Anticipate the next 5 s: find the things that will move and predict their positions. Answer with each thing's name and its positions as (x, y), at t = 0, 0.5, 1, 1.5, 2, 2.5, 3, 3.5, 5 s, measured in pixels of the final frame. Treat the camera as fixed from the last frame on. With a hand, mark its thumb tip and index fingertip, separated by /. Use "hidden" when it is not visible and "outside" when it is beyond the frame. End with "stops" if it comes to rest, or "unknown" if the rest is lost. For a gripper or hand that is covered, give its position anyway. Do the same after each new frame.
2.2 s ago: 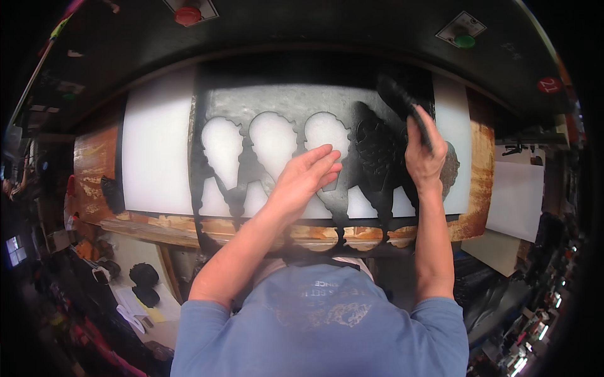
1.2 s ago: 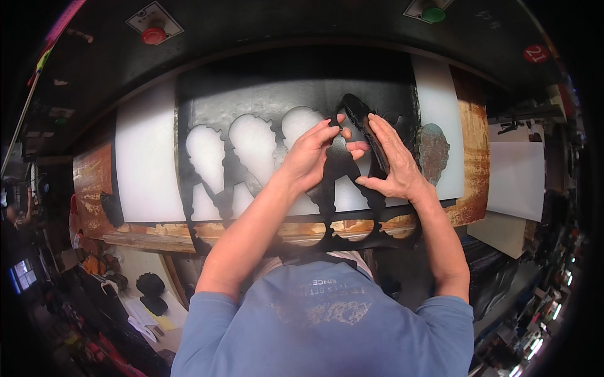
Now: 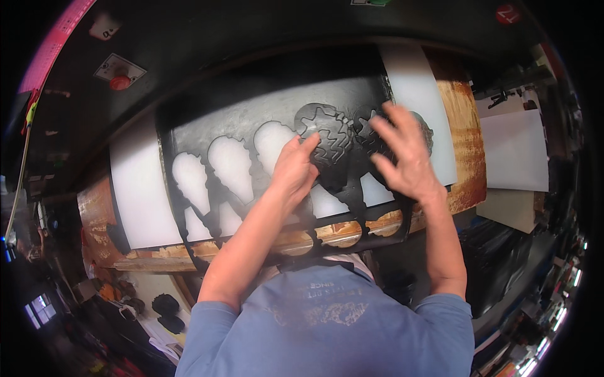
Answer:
stack of black cut sole pieces: (326, 143) (344, 140) (369, 136) (373, 124) (377, 125) (423, 116) (316, 168) (312, 169) (114, 226)
sole-shaped metal cutting die: (424, 137) (427, 144) (435, 150) stops
left hand: (317, 131)/(324, 128) (341, 131)/(346, 124) (365, 138)/(363, 132) (352, 124)/(351, 129) (343, 113)/(358, 118) (337, 144)/(332, 132) (295, 132)/(322, 128) (299, 176)/(305, 152) (117, 239)/(112, 234)
right hand: (379, 152)/(381, 119) (410, 135)/(426, 109) (387, 143)/(389, 118) (378, 142)/(387, 117) (364, 137)/(390, 111) (424, 118)/(421, 115) (348, 187)/(324, 158) (332, 176)/(326, 148) (216, 187)/(209, 181)

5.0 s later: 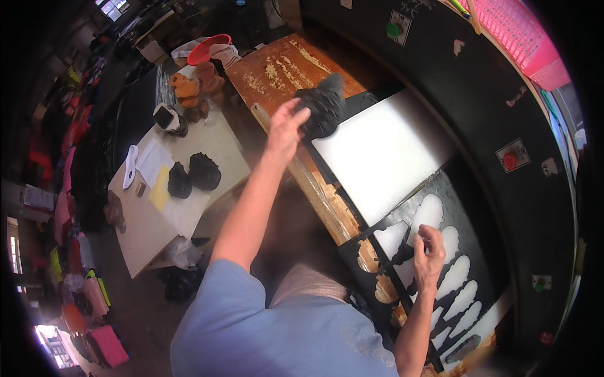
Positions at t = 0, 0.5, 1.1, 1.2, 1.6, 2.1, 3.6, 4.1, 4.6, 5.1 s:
stack of black cut sole pieces: (321, 107) (305, 107) (314, 102) (326, 91) (326, 103) (379, 233) (186, 180) (178, 183) stops
small pile of black sole pieces: (313, 117) (313, 117) (315, 104) (326, 92) (327, 102) (378, 235) (182, 180) hidden hidden hidden
left hand: (308, 113)/(305, 102) (298, 110)/(285, 110) (313, 107)/(305, 92) (313, 102)/(312, 84) (310, 108)/(318, 96) (366, 238)/(378, 214) (181, 175)/(181, 174) (199, 162)/(197, 160) (361, 212)/(364, 205) (421, 298)/(435, 290)
right hand: (418, 237)/(421, 229) (416, 243)/(416, 238) (418, 244)/(418, 239) (418, 245)/(418, 240) (418, 246)/(419, 240) (435, 228)/(425, 201) (427, 227)/(428, 221) (394, 226)/(411, 219) (412, 211)/(415, 204) (477, 315)/(487, 319)

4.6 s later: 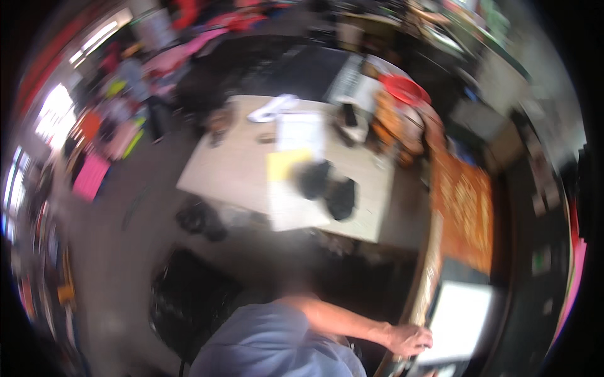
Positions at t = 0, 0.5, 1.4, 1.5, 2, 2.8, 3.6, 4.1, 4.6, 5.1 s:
sole-shaped metal cutting die: hidden hidden outside outside outside (422, 371) (431, 356) stops
wooden sliding tray with white cutting board: (453, 325) (453, 325) (453, 325) (453, 325) (453, 325) (453, 325) outside (406, 376) (403, 371) (402, 373)
left hand: (419, 351)/(424, 348) outside outside outside outside (430, 363)/(442, 364) outside outside/(401, 372) outside/(402, 374) (391, 375)/(388, 373)
right hand: (431, 367)/(434, 363) outside outside outside outside outside outside outside outside outside

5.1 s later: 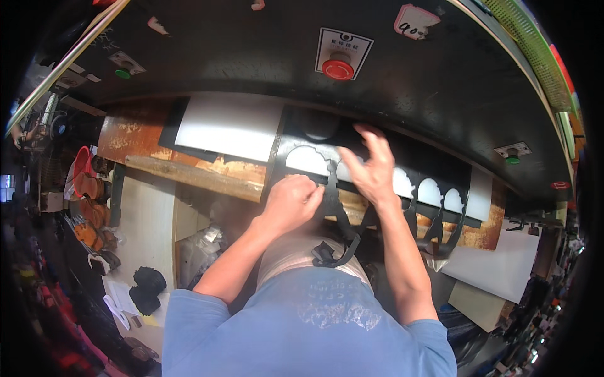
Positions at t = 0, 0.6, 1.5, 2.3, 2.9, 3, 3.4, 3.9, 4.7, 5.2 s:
sole-shaped metal cutting die: (321, 124) (374, 135) hidden hidden (350, 144) (357, 146) (396, 150) (388, 142) hidden hidden
wooden sliding tray with white cutting board: (326, 170) (343, 154) (350, 168) (339, 172) (349, 174) (349, 174) (349, 174) (350, 164) (348, 178) (352, 178)
left hand: (317, 190)/(311, 196) (301, 149)/(304, 130) (323, 178)/(319, 177) (323, 177)/(321, 175) (334, 155)/(335, 139) (334, 157)/(338, 137) (334, 157)/(337, 137) (342, 198)/(348, 194) (352, 190)/(344, 190) (355, 195)/(348, 196)
right hand: (341, 150)/(357, 124) (362, 153)/(378, 117) (495, 131)/(490, 135) (421, 182)/(418, 187) (344, 157)/(362, 126) (351, 159)/(365, 128) (386, 169)/(398, 139) (381, 160)/(397, 127) (435, 197)/(434, 202) (431, 196)/(432, 200)

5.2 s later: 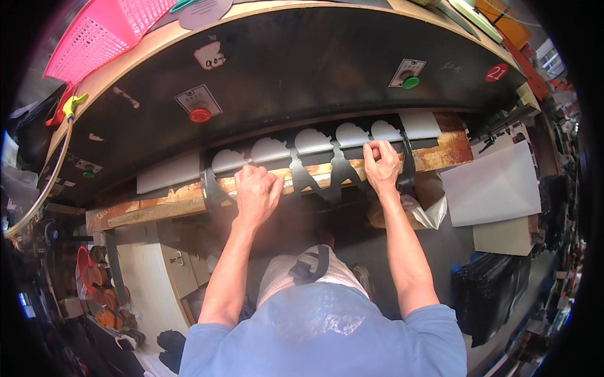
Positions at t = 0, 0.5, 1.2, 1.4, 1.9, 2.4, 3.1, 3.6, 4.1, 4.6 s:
sole-shaped metal cutting die: hidden (294, 128) (335, 110) (335, 110) (339, 102) hidden hidden (355, 155) (353, 165) (394, 157)
wooden sliding tray with white cutting board: (288, 170) (292, 165) (292, 165) (292, 165) (295, 163) (312, 165) (327, 159) (337, 184) (324, 205) (324, 205)
left hand: (281, 180)/(276, 184) (276, 149)/(273, 135) (279, 146)/(276, 124) (280, 146)/(278, 129) (297, 182)/(297, 176) (285, 167)/(284, 165) (279, 164)/(274, 164) (297, 213)/(287, 209) (309, 182)/(306, 163) (310, 182)/(307, 165)
right hand: (365, 146)/(369, 149) (289, 146)/(297, 114) (333, 139)/(336, 107) (333, 138)/(336, 107) (346, 106)/(353, 86) (378, 137)/(378, 141) (358, 148)/(363, 151) (370, 178)/(379, 169) (341, 191)/(357, 158) (385, 179)/(397, 151)

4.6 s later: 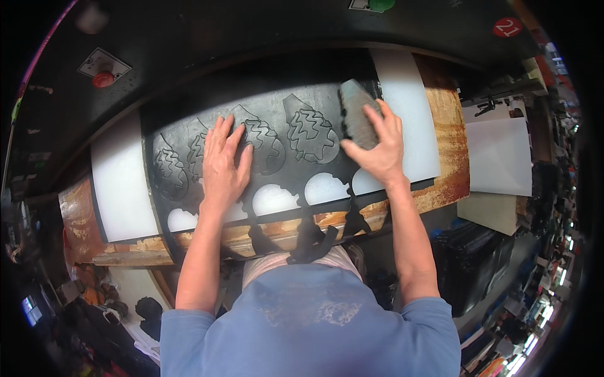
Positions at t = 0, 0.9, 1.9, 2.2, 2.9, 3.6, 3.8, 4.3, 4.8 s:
sole-shaped metal cutting die: (360, 115) (356, 120) hidden hidden (351, 175) (367, 145) (369, 161) (365, 179) (365, 179)
black rubber sheet with cutouts: (278, 151) (278, 151) (278, 151) (278, 151) (278, 151) (278, 151) (258, 181) (257, 179) (282, 175)
wooden sliding tray with white cutting board: (269, 174) (269, 174) (268, 187) (259, 183) (261, 203) (252, 202) stops
black sole piece with zigzag cuts: (170, 172) (170, 172) (170, 172) (170, 172) (170, 172) (170, 172) (170, 172) (170, 172) (224, 157)
left hand: (246, 148)/(241, 127) (263, 227)/(264, 223) (277, 219)/(269, 221) (278, 218)/(267, 222) (286, 262)/(279, 270) (176, 226)/(159, 220) (172, 225)/(157, 220) (158, 202)/(160, 196) (166, 194)/(168, 185)
right hand: (348, 143)/(365, 107) (352, 148)/(367, 114) (354, 198)/(356, 199) (353, 197)/(355, 196) (342, 186)/(364, 155) (367, 170)/(379, 144) (366, 174)/(382, 152) (239, 201)/(234, 186) (175, 206)/(183, 168)

